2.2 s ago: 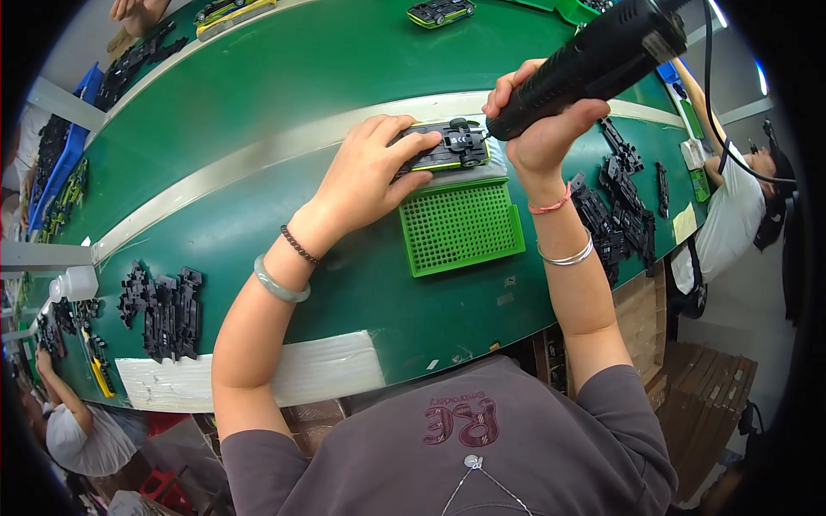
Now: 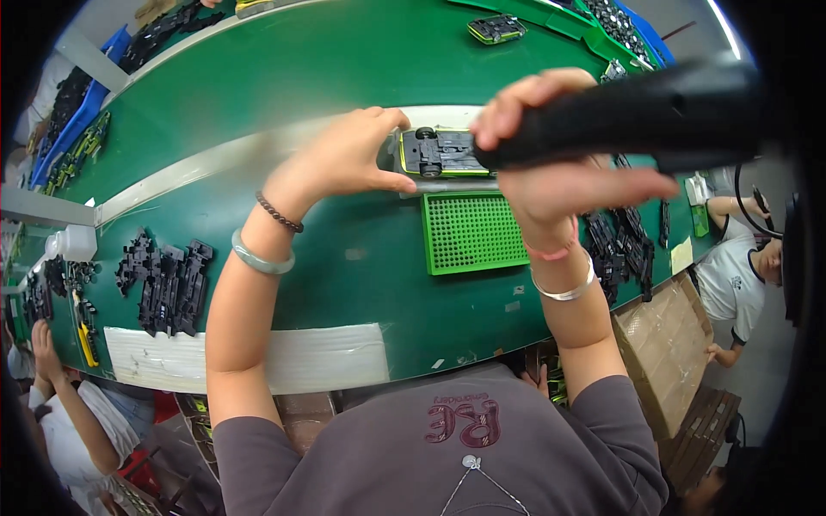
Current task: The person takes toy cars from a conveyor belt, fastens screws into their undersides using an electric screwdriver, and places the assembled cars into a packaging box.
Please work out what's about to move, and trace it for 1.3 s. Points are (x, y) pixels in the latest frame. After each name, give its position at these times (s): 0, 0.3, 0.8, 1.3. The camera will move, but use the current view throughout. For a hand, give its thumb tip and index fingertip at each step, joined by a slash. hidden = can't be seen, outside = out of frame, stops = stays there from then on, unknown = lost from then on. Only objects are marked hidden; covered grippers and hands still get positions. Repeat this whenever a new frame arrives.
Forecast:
black electric screwdriver: (619, 121) (525, 48) (454, 43) (666, 125)
left hand: (404, 182)/(406, 126) (414, 183)/(413, 130) (409, 180)/(404, 133) (398, 162)/(397, 112)
right hand: (668, 223)/(536, 99) (564, 119)/(435, 80) (483, 80)/(402, 93) (668, 199)/(560, 106)

